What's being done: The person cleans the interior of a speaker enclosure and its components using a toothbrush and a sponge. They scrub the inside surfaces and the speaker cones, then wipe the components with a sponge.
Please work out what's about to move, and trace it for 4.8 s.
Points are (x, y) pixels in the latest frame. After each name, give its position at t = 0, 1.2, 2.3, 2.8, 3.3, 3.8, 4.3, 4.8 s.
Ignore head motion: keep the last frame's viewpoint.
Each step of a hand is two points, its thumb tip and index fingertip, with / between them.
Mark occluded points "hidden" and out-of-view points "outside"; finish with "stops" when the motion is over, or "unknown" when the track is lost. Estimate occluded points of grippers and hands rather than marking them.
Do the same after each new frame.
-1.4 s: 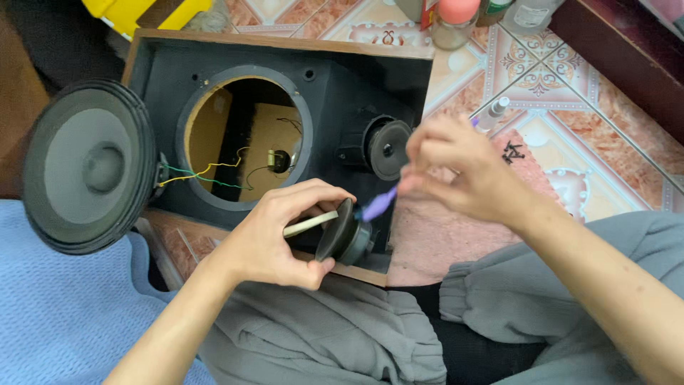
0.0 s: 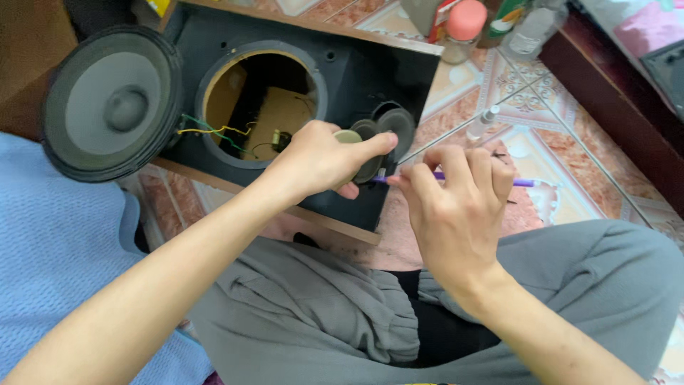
small black tweeter speaker: (364, 153) (374, 195) (392, 193) (391, 191) (390, 189) (384, 189) (385, 187) (388, 182)
purple toothbrush: (449, 178) (395, 159) (483, 140) (495, 153) (497, 188) (445, 220) stops
round yellow-green sponge: (346, 139) (349, 194) (380, 186) (381, 185) (378, 183) (374, 184) (517, 123) (459, 151)
left hand: (397, 141)/(353, 162) (372, 231)/(382, 164) (393, 228)/(387, 168) (397, 224)/(388, 164) (395, 224)/(385, 161) (391, 222)/(382, 159) (394, 221)/(379, 161) (399, 215)/(382, 157)
right hand: (390, 174)/(418, 171) (403, 157)/(428, 164) (452, 168)/(458, 166) (459, 180)/(468, 180) (496, 199)/(497, 195) (386, 193)/(381, 177) (516, 122)/(520, 115) (474, 120)/(502, 96)

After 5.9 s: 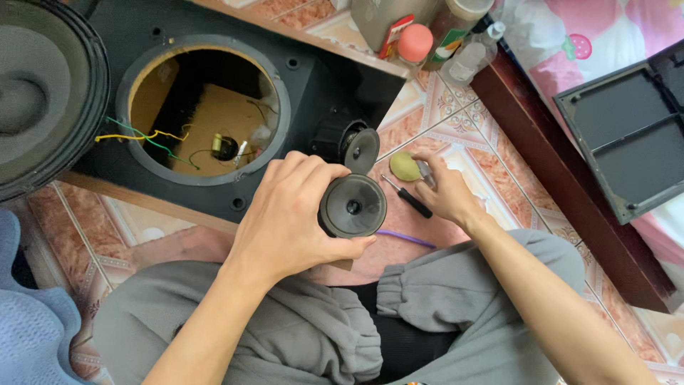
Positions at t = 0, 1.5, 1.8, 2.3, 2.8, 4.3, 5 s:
small clear spray bottle: (426, 173) (424, 179) (426, 178) (423, 180) (424, 181) (493, 171) (478, 175)
right hand: (419, 185)/(413, 159) (419, 189)/(416, 169) (418, 189)/(417, 168) (414, 187)/(414, 169) (419, 191)/(415, 169) (515, 130)/(496, 134) (502, 138)/(488, 142)

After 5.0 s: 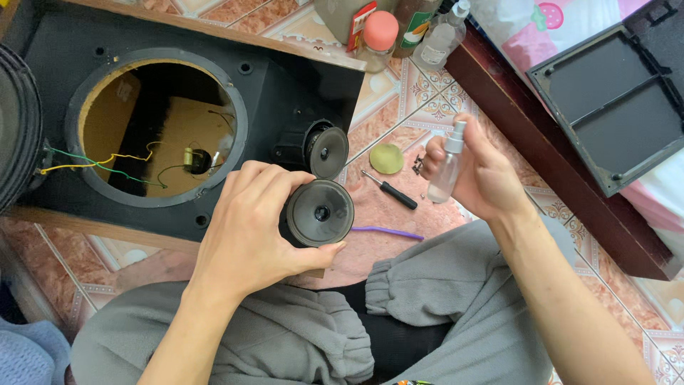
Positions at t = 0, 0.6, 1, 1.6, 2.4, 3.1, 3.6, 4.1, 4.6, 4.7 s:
small black tweeter speaker: (320, 214) (319, 215) (319, 214) (318, 219) (318, 219) (316, 221) (316, 224) (316, 223) (315, 223) (309, 230)
round yellow-green sponge: (386, 158) (386, 158) (386, 158) (433, 153) (415, 192) (405, 210) (330, 207) (339, 238) (324, 218) (309, 225)
small clear spray bottle: (447, 165) (448, 105) (451, 116) stops
left hand: (336, 245)/(310, 189) (335, 243)/(310, 188) (333, 242)/(311, 188) (330, 250)/(309, 193) (333, 256)/(310, 192) (333, 254)/(309, 192) (331, 259)/(312, 189) (326, 259)/(308, 191) (328, 259)/(309, 187) (327, 261)/(305, 172)
right hand: (469, 123)/(455, 128) (437, 103)/(446, 95) (419, 141)/(394, 123) (431, 155)/(429, 123) (396, 205)/(408, 162) (403, 196)/(396, 168) (339, 227)/(316, 218) (359, 267)/(324, 244) (351, 242)/(314, 226) (338, 246)/(299, 232)

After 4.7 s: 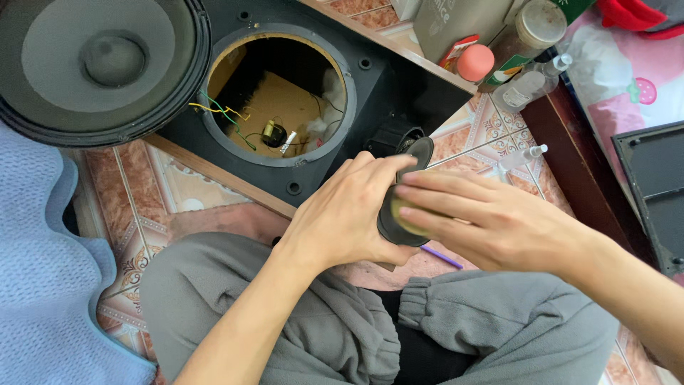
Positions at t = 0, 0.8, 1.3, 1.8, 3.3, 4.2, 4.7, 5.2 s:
small black tweeter speaker: (398, 219) (406, 214) (407, 206) (401, 211) (399, 214) (396, 214) (404, 213) (405, 214)
round yellow-green sponge: (413, 214) (431, 235) (404, 218) (418, 225) (427, 217) (421, 219) (435, 224) (446, 201)
left hand: (405, 253)/(410, 166) (403, 253)/(412, 153) (402, 247)/(413, 148) (401, 248)/(409, 177) (401, 248)/(405, 181) (402, 247)/(406, 180) (407, 247)/(406, 179) (407, 252)/(412, 151)
right hand: (436, 239)/(402, 217) (455, 264)/(422, 234) (415, 251)/(384, 225) (438, 257)/(406, 228) (438, 252)/(412, 222) (437, 253)/(407, 226) (460, 258)/(426, 229) (468, 232)/(439, 207)

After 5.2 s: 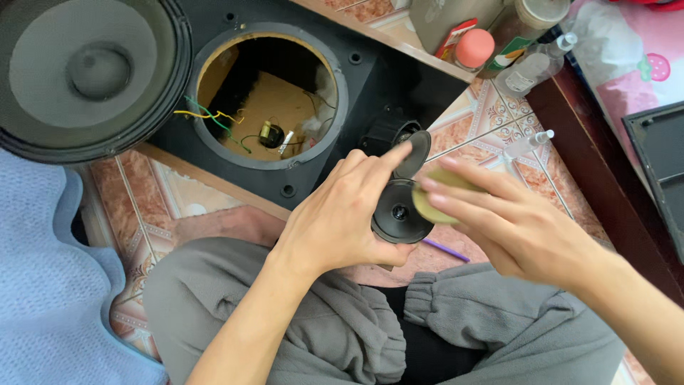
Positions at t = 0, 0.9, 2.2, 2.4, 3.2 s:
small black tweeter speaker: (401, 212) (401, 211) (403, 210) (408, 207) (409, 199)
round yellow-green sponge: (441, 197) (453, 213) (458, 186) (511, 153) (526, 169)
left hand: (404, 250)/(404, 146) (401, 250)/(402, 134) (407, 249)/(403, 137) (412, 242)/(416, 144) (422, 231)/(411, 179)
right hand: (467, 228)/(435, 203) (489, 232)/(453, 217) (492, 196)/(444, 195) (514, 165)/(503, 142) (418, 239)/(426, 179)

